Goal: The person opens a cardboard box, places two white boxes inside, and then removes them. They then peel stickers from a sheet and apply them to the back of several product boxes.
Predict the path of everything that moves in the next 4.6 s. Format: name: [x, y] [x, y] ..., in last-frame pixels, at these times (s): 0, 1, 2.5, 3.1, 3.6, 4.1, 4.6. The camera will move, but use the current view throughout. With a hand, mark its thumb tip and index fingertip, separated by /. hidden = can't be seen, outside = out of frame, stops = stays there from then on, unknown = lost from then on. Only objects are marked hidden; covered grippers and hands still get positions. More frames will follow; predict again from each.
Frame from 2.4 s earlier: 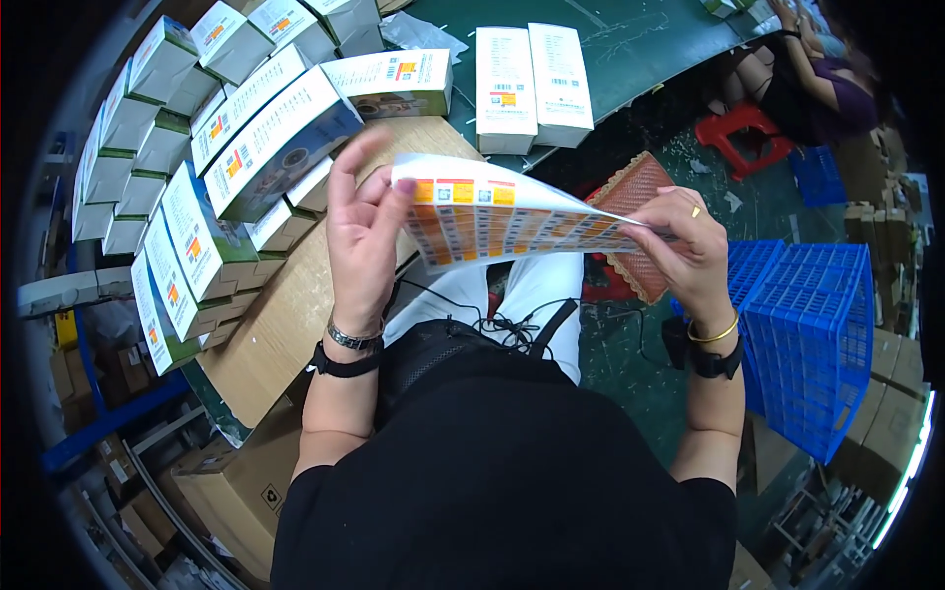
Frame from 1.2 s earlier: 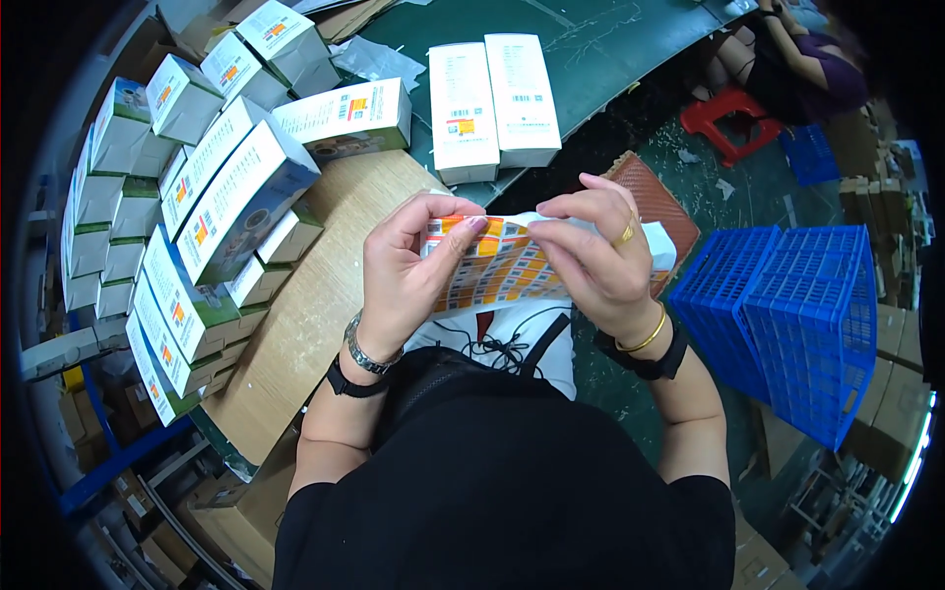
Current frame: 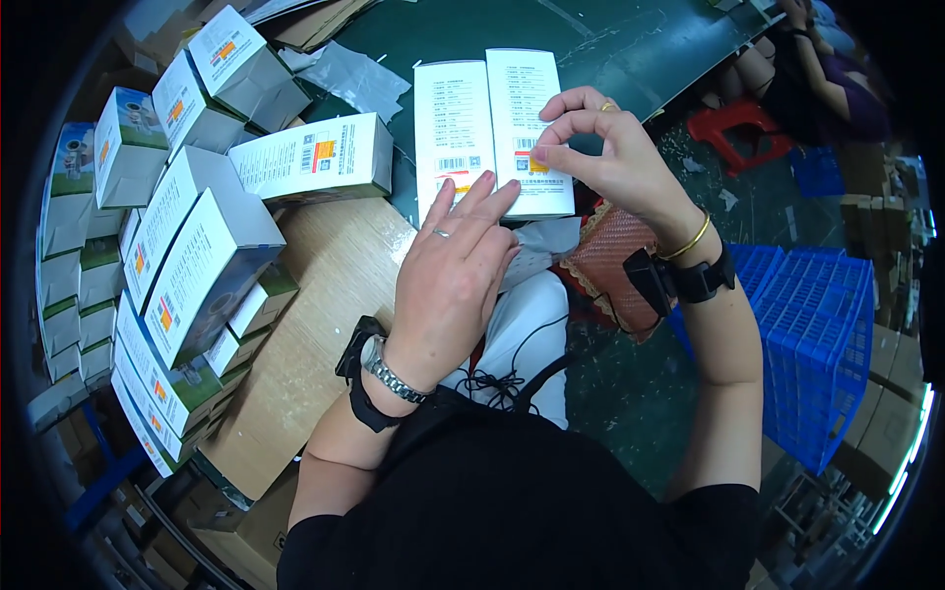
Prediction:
sheet of orange stickers: [539, 243] [485, 285] [317, 399] [514, 409] [532, 419] stops
white product box: [529, 130] [529, 126] [136, 289] stops
left hand: [510, 251]/[507, 245] [451, 269]/[441, 268] [218, 436]/[213, 425] [423, 414]/[425, 412] [462, 397]/[462, 398] [475, 392]/[472, 391] [476, 395]/[473, 392]
right hand: [537, 161]/[546, 154] [539, 158]/[553, 116] [388, 353]/[373, 284] [592, 371]/[601, 347] [582, 384]/[592, 363] [577, 390]/[583, 369] [568, 392]/[575, 371]

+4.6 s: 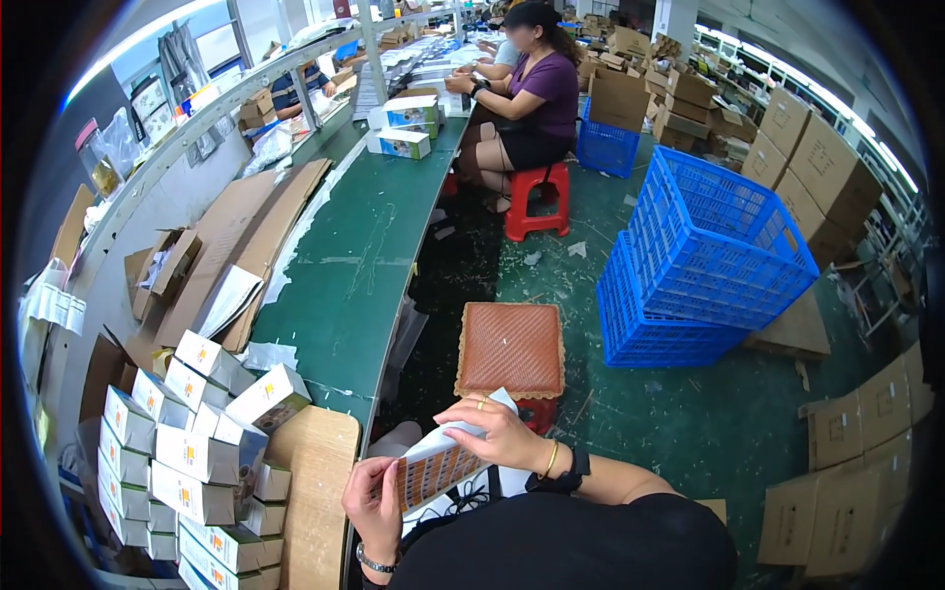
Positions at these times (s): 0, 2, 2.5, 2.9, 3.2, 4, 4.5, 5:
right hand: [449, 434]/[440, 420] [432, 445]/[421, 430] [429, 448]/[420, 432] [428, 456]/[417, 437] unknown

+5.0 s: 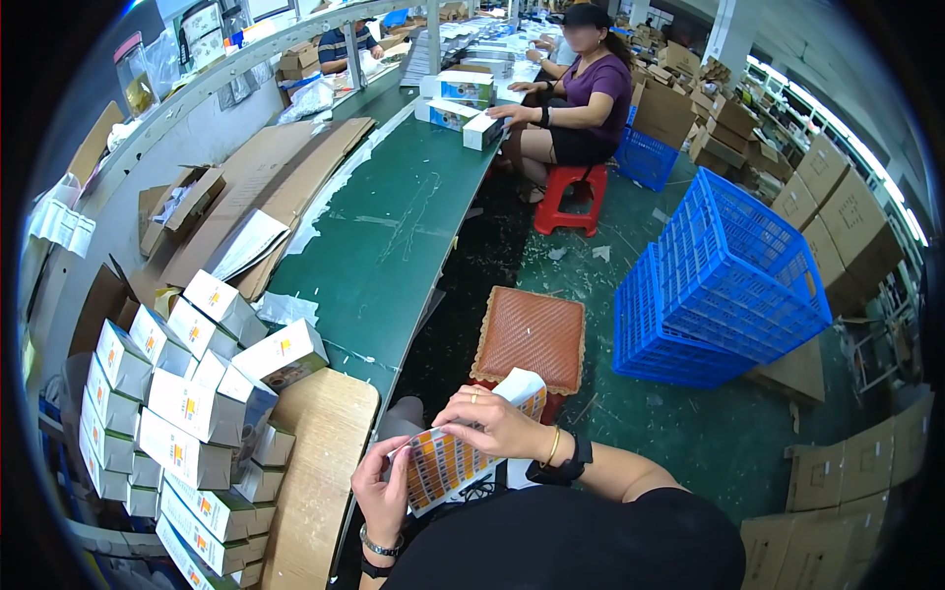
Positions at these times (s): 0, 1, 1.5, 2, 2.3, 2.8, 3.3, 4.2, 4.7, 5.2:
sheet of orange stickers: [450, 457] [437, 433] [423, 423] [420, 432] [404, 446] [405, 439] [399, 426] [397, 385] stops
white product box: [481, 130] [481, 130] [445, 184] [371, 279] [369, 323] stops
left hand: [403, 449]/[403, 441] [389, 442]/[391, 436] [390, 439]/[393, 433] [379, 435]/[383, 426] [360, 436]/[365, 426] [370, 424]/[373, 415] [371, 404]/[370, 398] [391, 390]/[385, 392] stops
right hand: [447, 431]/[442, 425] [429, 248]/[431, 217] [423, 209]/[425, 188] [388, 330]/[377, 313] [389, 384]/[377, 370] [399, 412]/[389, 401] [400, 399]/[396, 389] [377, 336]/[377, 330] stops

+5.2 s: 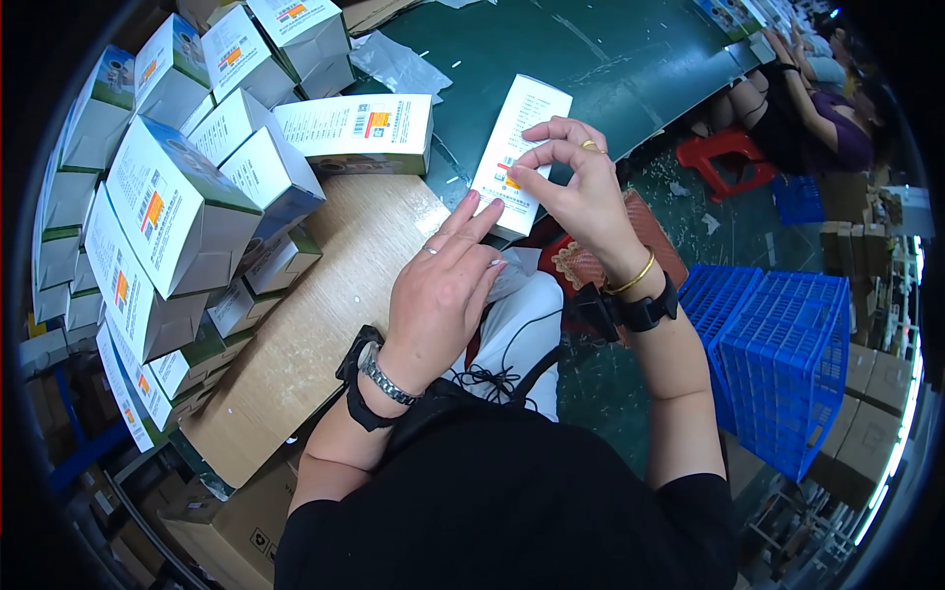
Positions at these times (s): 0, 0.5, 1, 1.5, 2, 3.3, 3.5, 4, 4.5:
sheet of orange stickers: [515, 270] [512, 278] [525, 316] [511, 353] [472, 369] [482, 380] [477, 377] [475, 361] [481, 357]
white product box: [354, 133] [354, 133] [354, 133] [354, 133] [354, 133] [513, 14] outside outside outside
white product box: [520, 153] [522, 147] [529, 166] [548, 150] [393, 70] [221, 32] stops
left hand: [495, 268]/[491, 264] [492, 264]/[484, 260] [519, 308]/[505, 307] [486, 371]/[481, 361] [435, 379]/[435, 367] [449, 384]/[449, 372] [437, 379]/[436, 368] [411, 357]/[418, 351] [404, 311]/[407, 310]
right hand: [515, 178]/[521, 168] [506, 162]/[509, 139] [529, 197]/[567, 160] [559, 200]/[603, 158] [430, 98]/[478, 58] [532, 60]/[573, 19] outside [346, 104]/[366, 46] [492, 365]/[499, 332]

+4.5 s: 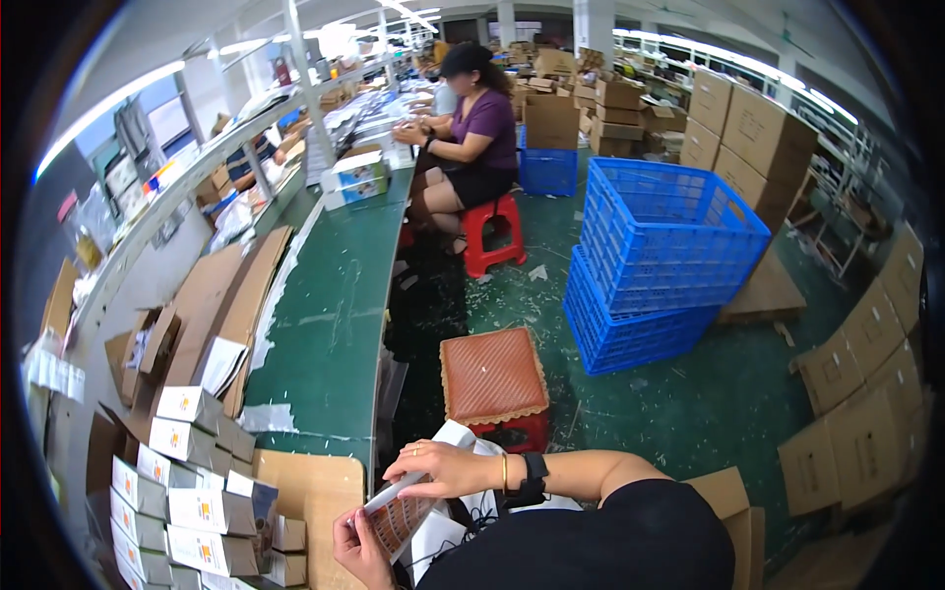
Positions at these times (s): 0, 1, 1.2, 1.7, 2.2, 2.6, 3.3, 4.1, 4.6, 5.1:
sheet of orange stickers: [409, 501] [430, 474] [440, 457] [449, 464] [437, 490] [444, 501] [446, 505] [400, 482] [386, 472] [388, 472]
white product box: hidden hidden hidden hidden [329, 263] [329, 263] [329, 263] [329, 263] [309, 268] [314, 306]
left hand: [354, 513]/[359, 514] [335, 493]/[340, 485] [339, 489]/[345, 481] [360, 497]/[358, 485] [393, 493]/[394, 489] [406, 492]/[407, 490] [405, 492]/[403, 489] [362, 508]/[363, 504] [370, 509]/[369, 505] [370, 506]/[370, 503]
right hand: [404, 497]/[393, 481] [467, 432]/[459, 403] [501, 399]/[498, 364] [503, 383]/[500, 352] [438, 454]/[433, 445] [422, 483]/[418, 476] [416, 480]/[416, 472] [351, 309]/[341, 265] [346, 289]/[321, 261] [351, 336]/[310, 315]

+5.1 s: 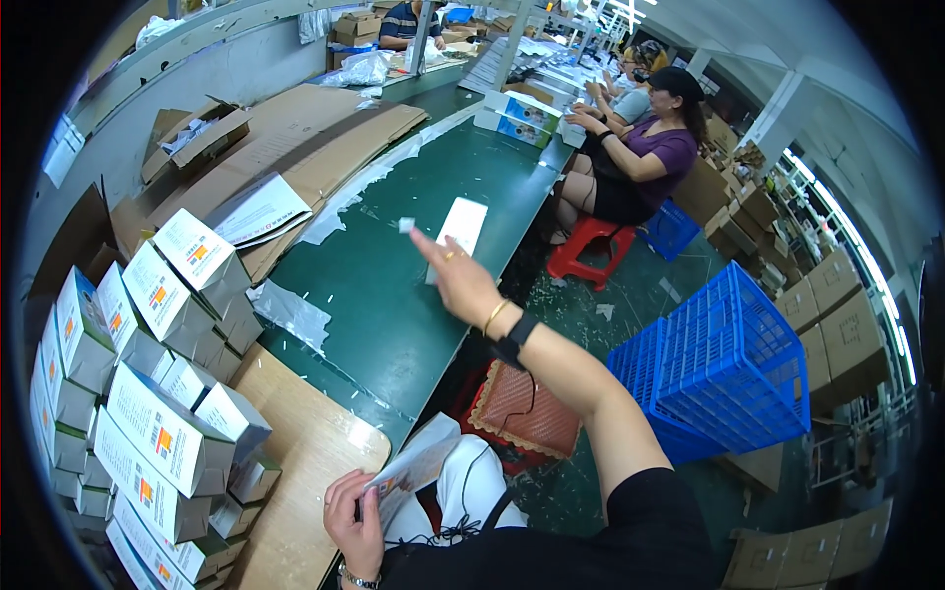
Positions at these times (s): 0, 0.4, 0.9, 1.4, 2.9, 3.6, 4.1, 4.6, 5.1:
sheet of orange stickers: [413, 463] [408, 481] [438, 471] [425, 455] hidden [429, 447] [457, 463] [421, 502] [411, 504]
white product box: [458, 239] [418, 365] [418, 365] [418, 365] [418, 365] [416, 369] [425, 374] [288, 402] [262, 416]
left hand: [372, 489]/[372, 486] [378, 487]/[378, 483] [405, 475]/[403, 471] [420, 457]/[415, 456] unknown
right hand: [445, 279]/[418, 229] [401, 421]/[369, 371] [437, 374]/[440, 350] [427, 370]/[431, 365] [426, 384]/[431, 376] [418, 381]/[419, 356] [442, 394]/[444, 367] [330, 417]/[323, 387] [364, 407]/[357, 385]

